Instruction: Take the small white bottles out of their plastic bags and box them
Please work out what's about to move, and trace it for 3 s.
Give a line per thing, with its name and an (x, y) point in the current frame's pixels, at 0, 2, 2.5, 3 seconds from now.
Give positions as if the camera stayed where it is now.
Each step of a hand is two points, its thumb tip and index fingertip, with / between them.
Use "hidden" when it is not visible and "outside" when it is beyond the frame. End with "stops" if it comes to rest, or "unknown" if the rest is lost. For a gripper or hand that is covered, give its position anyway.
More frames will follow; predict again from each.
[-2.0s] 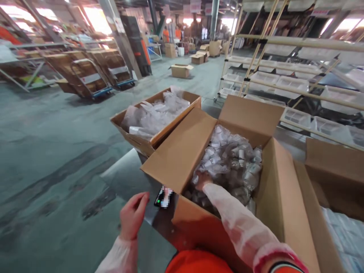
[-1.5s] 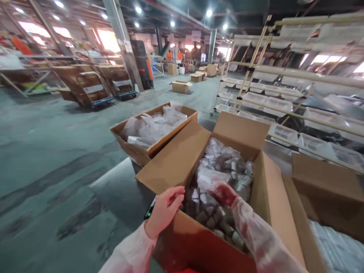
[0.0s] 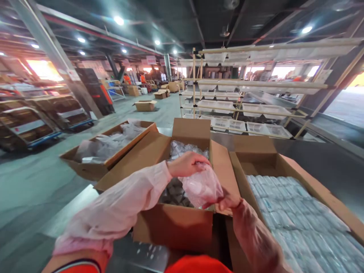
white bottle in bubble bag: (202, 187) (209, 189) (187, 199) (201, 179)
left hand: (204, 167)/(211, 169) (197, 196)/(206, 196) (204, 183)/(210, 189) (197, 178)/(201, 178)

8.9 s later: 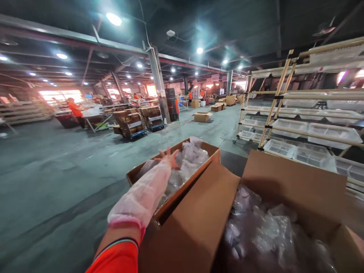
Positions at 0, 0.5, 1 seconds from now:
bunch of clear bubble bags: (177, 167) (220, 198) (300, 256)

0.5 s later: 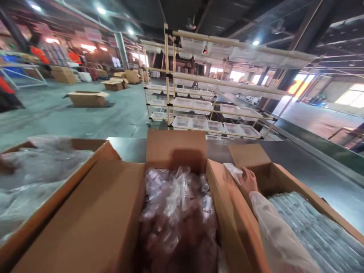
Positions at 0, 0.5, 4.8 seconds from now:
bunch of clear bubble bags: (109, 197) (182, 190) (169, 198)

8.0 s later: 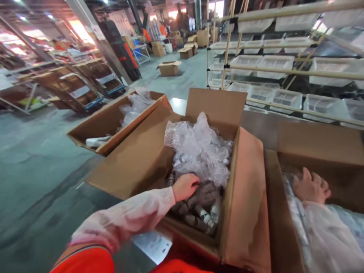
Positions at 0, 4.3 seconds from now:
left hand: (198, 183)/(203, 184) (209, 227)/(224, 199)
right hand: (293, 173)/(298, 168) outside

